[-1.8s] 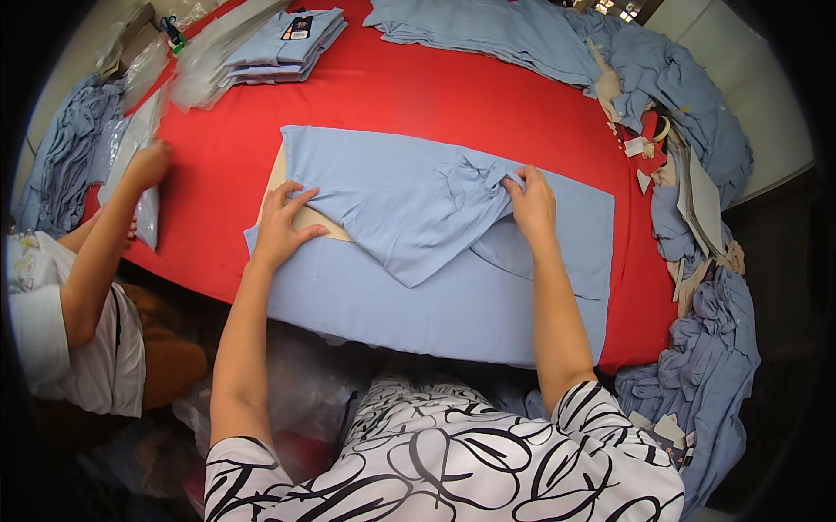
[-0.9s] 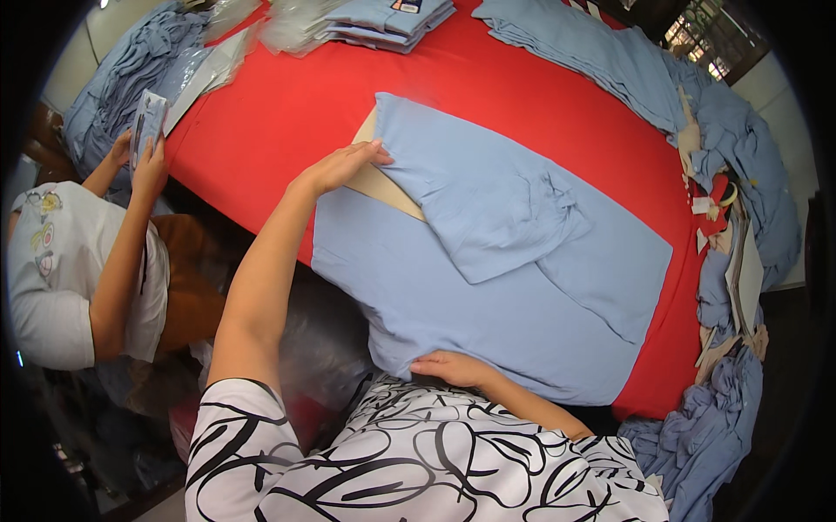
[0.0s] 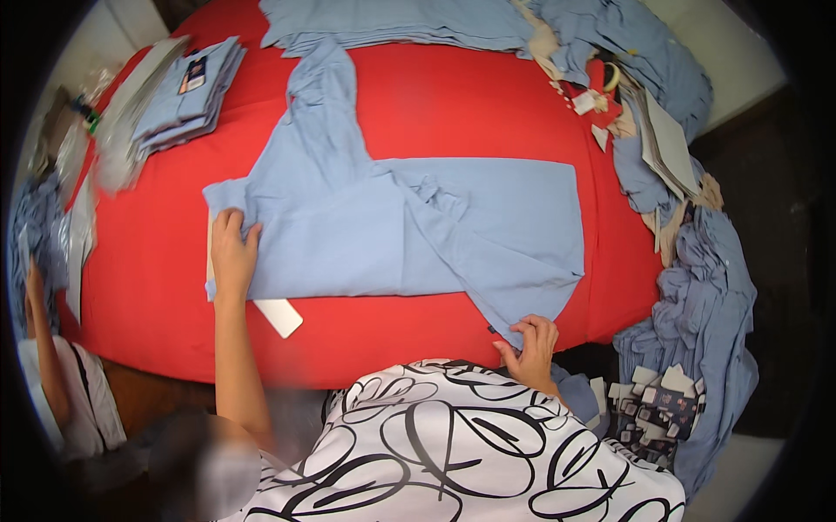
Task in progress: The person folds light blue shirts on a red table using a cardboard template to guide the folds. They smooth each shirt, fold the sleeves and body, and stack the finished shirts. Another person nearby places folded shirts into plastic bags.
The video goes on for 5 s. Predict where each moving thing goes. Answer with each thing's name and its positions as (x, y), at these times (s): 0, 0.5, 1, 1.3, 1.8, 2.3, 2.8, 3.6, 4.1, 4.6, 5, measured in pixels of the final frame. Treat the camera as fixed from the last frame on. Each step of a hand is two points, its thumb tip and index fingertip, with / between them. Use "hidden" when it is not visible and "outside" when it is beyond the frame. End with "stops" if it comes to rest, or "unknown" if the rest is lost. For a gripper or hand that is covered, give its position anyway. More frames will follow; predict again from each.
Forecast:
light blue shirt: (398, 228) (405, 218) (405, 213) (383, 221) (344, 220) (338, 215) (385, 220) (395, 221) (351, 222) (330, 225) (273, 230)
left hand: (252, 225)/(240, 216) (216, 221)/(210, 215) (228, 220)/(220, 216) (226, 217)/(216, 215) (240, 216)/(230, 199) (238, 218)/(231, 200) (230, 224)/(234, 216) (429, 247)/(431, 214) (369, 222)/(374, 198) (448, 212)/(427, 196) (218, 217)/(213, 210)
right hand: (511, 337)/(522, 328) (567, 158)/(573, 165) (564, 194)/(574, 184) (552, 203)/(564, 186) (326, 71)/(303, 65) (428, 188)/(409, 178) (472, 255)/(462, 250) (559, 197)/(571, 185) (499, 204)/(500, 194) (465, 228)/(446, 221) (449, 228)/(433, 220)

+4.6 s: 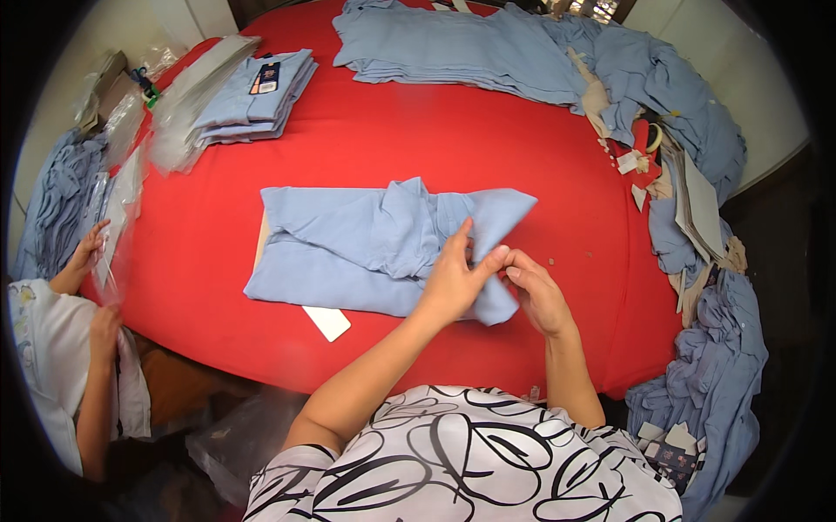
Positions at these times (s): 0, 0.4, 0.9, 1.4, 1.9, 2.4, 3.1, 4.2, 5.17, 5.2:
light blue shirt: (385, 251) (325, 245) (335, 252) (471, 253) (482, 254) (477, 255) (483, 257) (484, 275) stops
left hand: (496, 256)/(477, 238) (274, 222)/(269, 214) (277, 247)/(261, 239) (441, 311)/(437, 306) (427, 317)/(417, 333) (455, 181)/(433, 178) (419, 272)/(409, 272) (421, 329)/(436, 309) (469, 297)/(468, 240) (461, 294)/(452, 240)
right hand: (508, 273)/(492, 264) (494, 270)/(481, 261) (430, 243)/(436, 217) (476, 217)/(489, 181) (431, 261)/(433, 219) (525, 228)/(544, 208) (532, 299)/(541, 301) (538, 316)/(542, 303) (519, 377)/(538, 392) (527, 368)/(540, 384)

